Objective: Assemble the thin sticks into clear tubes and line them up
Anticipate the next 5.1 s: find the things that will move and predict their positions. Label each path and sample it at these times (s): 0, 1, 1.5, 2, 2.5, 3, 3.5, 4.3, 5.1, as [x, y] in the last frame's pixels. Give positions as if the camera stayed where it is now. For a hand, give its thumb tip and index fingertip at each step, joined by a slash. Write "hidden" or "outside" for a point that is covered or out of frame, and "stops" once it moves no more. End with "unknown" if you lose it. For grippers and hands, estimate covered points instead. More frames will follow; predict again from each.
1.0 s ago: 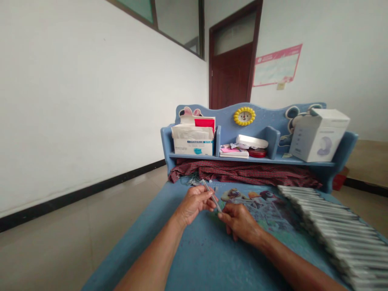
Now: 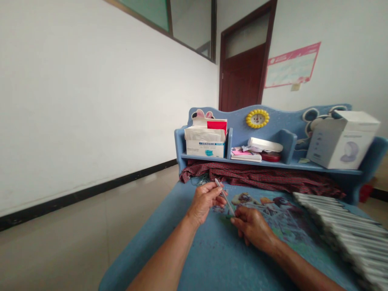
left hand: [222, 188]/[224, 188] [223, 190]/[221, 195] [223, 189]/[222, 194] [226, 190]/[224, 193] [226, 189]/[224, 192] [226, 191]/[225, 193] [225, 190]/[225, 193] [225, 189]/[225, 193] [221, 185]/[220, 190]
right hand: [232, 219]/[235, 223] [236, 212]/[238, 217] [238, 211]/[239, 217] [240, 203]/[241, 216] [240, 205]/[241, 217] [241, 203]/[241, 218] [241, 201]/[240, 213] [239, 203]/[242, 214] [239, 207]/[242, 209]

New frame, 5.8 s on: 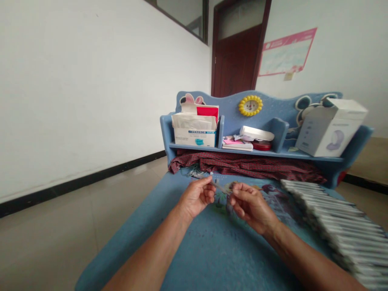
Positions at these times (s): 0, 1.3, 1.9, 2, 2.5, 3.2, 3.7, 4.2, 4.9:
right hand: [235, 192]/[236, 193] [231, 195]/[232, 198] [232, 191]/[234, 197] [231, 192]/[234, 198] [231, 195]/[234, 201] [234, 191]/[232, 190] [238, 189]/[234, 192] [238, 187]/[235, 198] [237, 190]/[235, 188]

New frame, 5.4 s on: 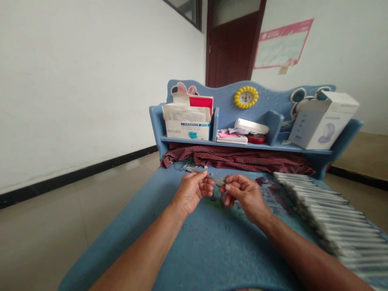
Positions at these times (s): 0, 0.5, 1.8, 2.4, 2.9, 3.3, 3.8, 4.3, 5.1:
clear pen tube: [209, 177] [207, 178] [207, 179] [209, 181] stops
left hand: [208, 173]/[208, 176] [208, 174]/[208, 177] [210, 175]/[209, 179] [209, 177]/[209, 181] [210, 178]/[210, 183] [210, 181]/[210, 185] [209, 179]/[209, 184] stops
right hand: [226, 187]/[227, 184] [226, 189]/[225, 191] [223, 190]/[224, 198] [224, 194]/[224, 200] [224, 188]/[222, 201] [224, 192]/[227, 202] stops

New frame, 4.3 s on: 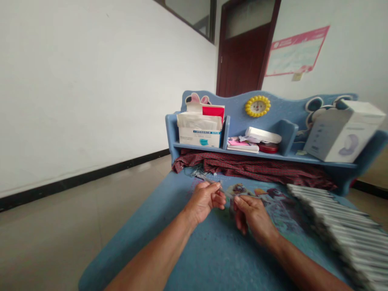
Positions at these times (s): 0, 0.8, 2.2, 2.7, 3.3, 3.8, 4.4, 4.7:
clear pen tube: [220, 191] [219, 190] [217, 186] stops
left hand: [221, 185]/[220, 189] [221, 184]/[220, 189] [203, 172]/[211, 178] [212, 177]/[213, 178] [227, 187]/[225, 192] stops

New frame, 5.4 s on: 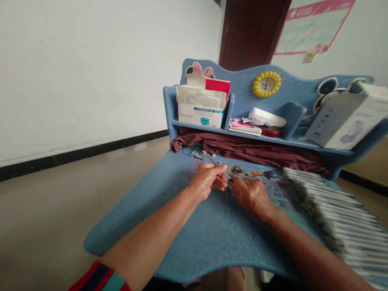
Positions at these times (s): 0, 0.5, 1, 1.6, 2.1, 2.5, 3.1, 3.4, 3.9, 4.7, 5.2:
clear pen tube: [217, 165] [217, 168] [210, 166] [171, 149] [163, 149] [163, 149] [163, 149] [162, 148] [166, 148] [216, 163] [221, 168]
left hand: [228, 167]/[226, 175] [228, 165]/[222, 173] [221, 161]/[221, 173] [175, 141]/[177, 146] [168, 141]/[171, 145] [168, 141]/[171, 146] [169, 141]/[173, 146] [168, 141]/[172, 146] [173, 140]/[176, 146] [225, 162]/[225, 170] [230, 167]/[229, 175]
right hand: [234, 185]/[235, 192] [234, 184]/[235, 190] [230, 184]/[230, 187] [224, 185]/[229, 186] [204, 160]/[205, 163] [195, 158]/[196, 158] [198, 158]/[197, 160] [193, 156]/[189, 156] [201, 158]/[201, 159] [232, 183]/[235, 184] [232, 187]/[235, 189]

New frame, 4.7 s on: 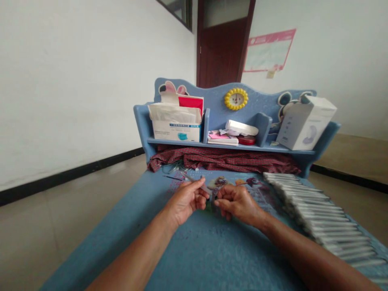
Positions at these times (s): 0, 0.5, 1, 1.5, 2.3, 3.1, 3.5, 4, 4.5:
clear pen tube: [196, 183] [203, 188] stops
left hand: [206, 180]/[207, 189] [211, 185]/[211, 194] stops
right hand: [214, 203]/[219, 203] [215, 207]/[219, 208] [216, 206]/[219, 210] [218, 204]/[219, 212] [218, 201]/[217, 207] [214, 201]/[217, 204] [216, 197]/[217, 206] stops

